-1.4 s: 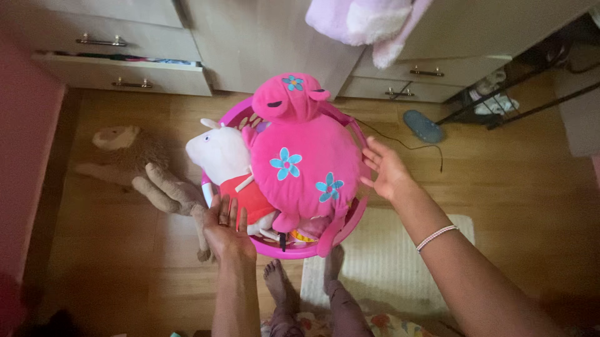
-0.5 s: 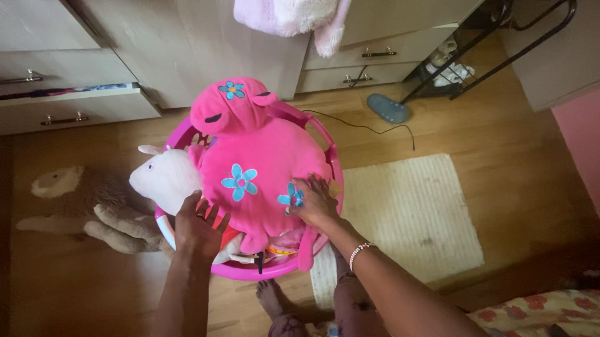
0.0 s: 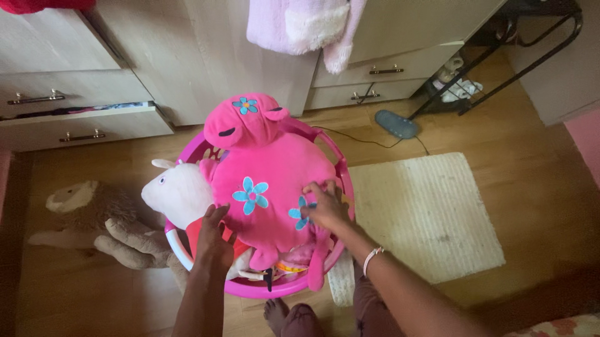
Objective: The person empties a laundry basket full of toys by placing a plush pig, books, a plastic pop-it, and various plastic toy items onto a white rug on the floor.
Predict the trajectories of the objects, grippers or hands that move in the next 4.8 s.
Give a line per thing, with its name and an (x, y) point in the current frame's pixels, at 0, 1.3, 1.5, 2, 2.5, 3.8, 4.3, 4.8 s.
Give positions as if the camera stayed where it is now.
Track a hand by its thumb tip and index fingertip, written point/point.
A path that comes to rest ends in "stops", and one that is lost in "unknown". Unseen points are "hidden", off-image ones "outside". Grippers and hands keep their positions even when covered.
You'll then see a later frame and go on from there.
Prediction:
pink plush with blue flowers: (272, 185) (268, 194) (294, 187) (428, 204) (458, 212) (418, 208) stops
pink fabric bag: (295, 256) (295, 256) (295, 256) (295, 256) (295, 256) (294, 204) (299, 200) (290, 207)
left hand: (223, 209)/(213, 205) (237, 201)/(228, 197) (280, 189)/(264, 172) (408, 190)/(399, 181) (419, 221)/(404, 207) (296, 251)/(272, 224) (321, 244)/(290, 211) (260, 239)/(265, 234)
right hand: (302, 213)/(306, 193) (325, 177)/(329, 183) (369, 175)/(357, 177) (502, 210)/(493, 210) (523, 238)/(529, 233) (319, 222)/(325, 219) (304, 213)/(300, 197) (327, 220)/(335, 217)

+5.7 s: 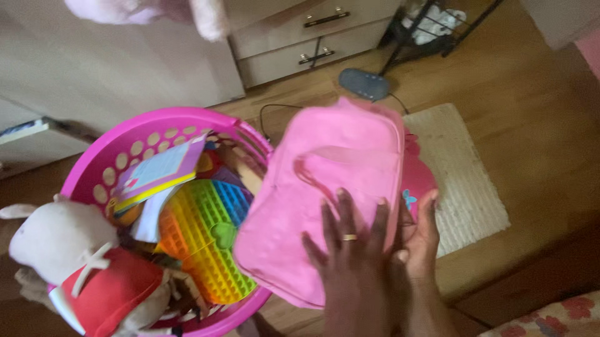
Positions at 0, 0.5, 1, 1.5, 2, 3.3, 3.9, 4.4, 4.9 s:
pink fabric bag: (323, 197) (362, 190) (334, 152) stops
plush pig in red dress: (84, 267) (84, 267) (84, 267) (84, 267) (95, 256) (121, 249) (357, 192) (389, 199) (339, 171)
left hand: (403, 251)/(381, 197) (418, 249)/(394, 207) (338, 231)/(308, 192) (205, 244)/(149, 230) (77, 318)/(97, 308) (59, 282)/(116, 265) (357, 220)/(329, 192) (394, 202)/(354, 191) (320, 181)/(303, 166)
right hand: (395, 198)/(381, 189) (398, 189)/(401, 177) (388, 165)/(392, 162) (282, 188)/(294, 169) (114, 261)/(148, 224) (134, 284)/(172, 201) (407, 217)/(393, 178) (409, 204)/(409, 199) (363, 195)/(368, 184)

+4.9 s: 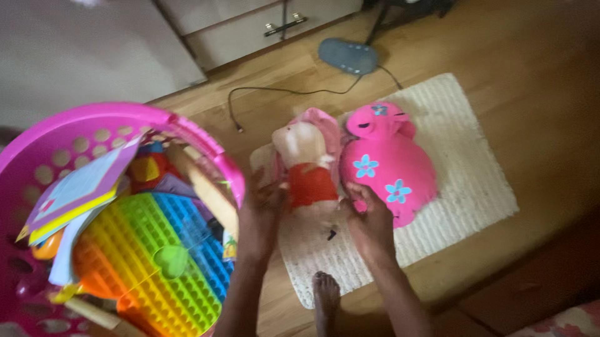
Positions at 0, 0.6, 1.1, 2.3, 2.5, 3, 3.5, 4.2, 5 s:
square wooden board with handle: (98, 316) (98, 316) (82, 324) (42, 330) (16, 323) (245, 192) (320, 216) (244, 229) (244, 229)
left hand: (282, 187)/(263, 167) (82, 325)/(80, 308) outside outside/(33, 334) outside (113, 303)/(75, 298) (151, 279)/(85, 285) (137, 281)/(94, 279) (151, 274)/(147, 249)
right hand: (341, 199)/(348, 182) (207, 269)/(207, 250) (172, 277)/(170, 262) outside/(105, 293) (111, 324)/(115, 286) (303, 198)/(300, 171) (344, 201)/(345, 200) (312, 180)/(311, 179) (180, 250)/(177, 211)

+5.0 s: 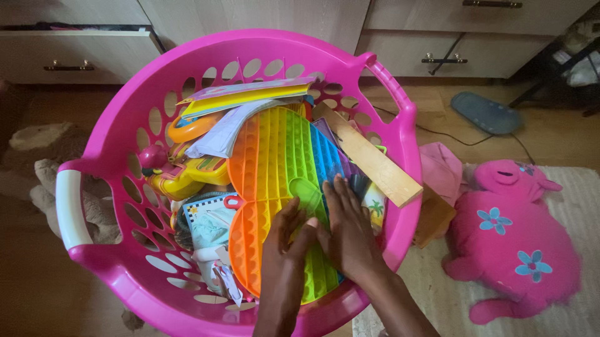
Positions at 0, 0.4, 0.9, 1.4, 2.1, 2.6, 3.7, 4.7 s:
small clear plastic piece: (331, 176) (334, 193) (338, 189) (349, 191) (440, 275) hidden hidden hidden
long wooden plank: (370, 157) (370, 157) (370, 157) (370, 157) (370, 157) (370, 157) (500, 143) (453, 169)
left hand: (311, 220)/(296, 199) (286, 212)/(294, 198) (267, 211)/(278, 194) (269, 213)/(283, 195) (301, 213)/(312, 197) (313, 223)/(305, 197) (344, 242)/(333, 205) (303, 211)/(286, 180)
right hand: (312, 220)/(330, 177) (318, 233)/(319, 198) (315, 230)/(327, 198) (352, 203)/(355, 182) (447, 270)/(446, 269) (407, 195)/(428, 167) outside/(574, 220) (490, 176)/(483, 169)

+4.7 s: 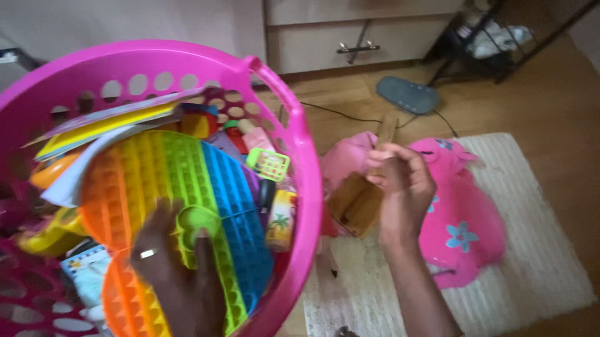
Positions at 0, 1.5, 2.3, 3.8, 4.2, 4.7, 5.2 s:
rainbow heart pop-it: (180, 229) (168, 237) (122, 221) (185, 203) stops
left hand: (204, 235)/(174, 207) (151, 249)/(149, 244) (105, 263)/(163, 217) (198, 267)/(191, 238) (196, 274)/(185, 238) (186, 262)/(185, 240) (198, 276)/(189, 234)
right hand: (389, 155)/(385, 148) (256, 222)/(243, 220) (174, 264)/(198, 191) (234, 248)/(207, 222) (228, 248)/(208, 222) (240, 247)/(219, 237) (227, 260)/(203, 234)

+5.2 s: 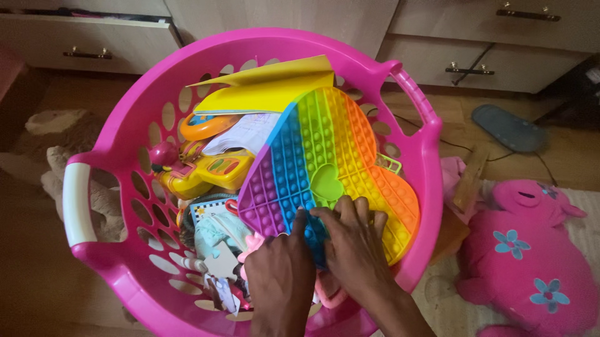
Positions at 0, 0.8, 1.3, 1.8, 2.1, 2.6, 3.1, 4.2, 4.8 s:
rainbow heart pop-it: (328, 181) (330, 184) (330, 181) (332, 181) (329, 184) (332, 180) (319, 142) outside outside
left hand: (300, 247)/(297, 208) (293, 243)/(302, 220) (296, 250)/(306, 230) (294, 231)/(298, 219) (254, 207)/(230, 189) (285, 203)/(280, 188) (345, 185)/(316, 124) (485, 303)/(458, 265) (459, 243)/(449, 210)
right hand: (330, 241)/(314, 212) (335, 239)/(319, 220) (321, 251)/(316, 215) (336, 238)/(323, 224) (333, 242)/(321, 239) (315, 243)/(329, 226) (491, 184)/(455, 176) outside outside

